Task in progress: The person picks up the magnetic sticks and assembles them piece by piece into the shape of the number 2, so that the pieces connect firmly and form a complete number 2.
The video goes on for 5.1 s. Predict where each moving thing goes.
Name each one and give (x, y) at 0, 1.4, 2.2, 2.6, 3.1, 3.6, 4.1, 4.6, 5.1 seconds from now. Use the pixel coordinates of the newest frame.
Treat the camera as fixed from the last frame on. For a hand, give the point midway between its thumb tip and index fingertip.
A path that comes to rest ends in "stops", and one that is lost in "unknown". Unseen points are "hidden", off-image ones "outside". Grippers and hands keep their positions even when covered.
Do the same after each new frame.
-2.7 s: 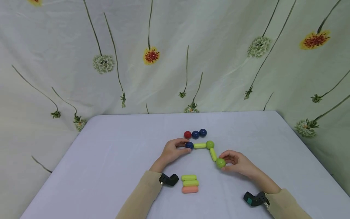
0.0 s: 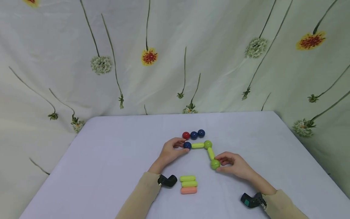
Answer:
yellow-green magnetic stick: (188, 178) (188, 178) (189, 177) (188, 175) (190, 171) (195, 169) (198, 167) (201, 166) (202, 167)
left hand: (180, 144) (183, 174) (182, 175) (181, 172) (183, 169) (187, 167) (190, 165) (193, 165) (195, 165)

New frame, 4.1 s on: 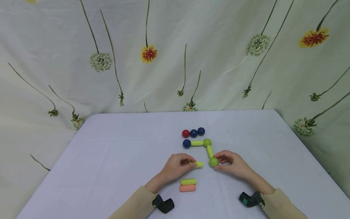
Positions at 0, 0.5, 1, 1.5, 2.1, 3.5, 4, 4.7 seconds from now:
left hand: (189, 163) (193, 163) (194, 163) (194, 163) (195, 162) (190, 155) (180, 135) (179, 129)

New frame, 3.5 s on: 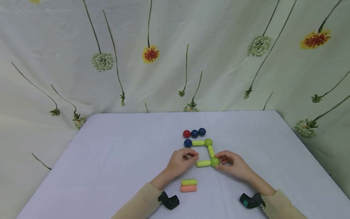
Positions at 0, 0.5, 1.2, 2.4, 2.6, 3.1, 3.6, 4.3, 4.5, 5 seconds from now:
red magnetic ball: (186, 134) (186, 134) (187, 134) (185, 134) (185, 135) (183, 133) (183, 134) (188, 149) (188, 152) (190, 157)
left hand: (191, 156) (182, 135) (180, 129) (179, 130) (179, 131) (177, 130) (177, 132) (184, 146) (183, 149) (183, 155)

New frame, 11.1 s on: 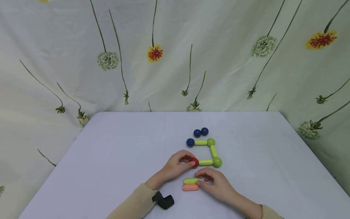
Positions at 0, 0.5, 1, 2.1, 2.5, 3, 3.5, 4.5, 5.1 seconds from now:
yellow-green magnetic stick: (191, 181) (191, 181) (190, 185) (195, 178) (197, 175) (199, 174) (200, 173) (197, 174) (195, 175)
right hand: (189, 178) (188, 181) (188, 185) (192, 180) (194, 178) (196, 177) (196, 176) (192, 177) (191, 178)

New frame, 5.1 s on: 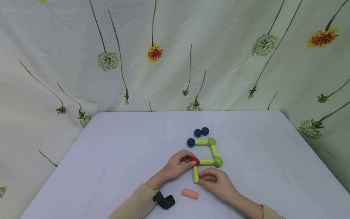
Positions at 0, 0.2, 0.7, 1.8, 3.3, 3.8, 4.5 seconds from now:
right hand: (191, 178) (191, 178) (191, 178) (203, 156) (198, 129) (197, 129) (200, 129)

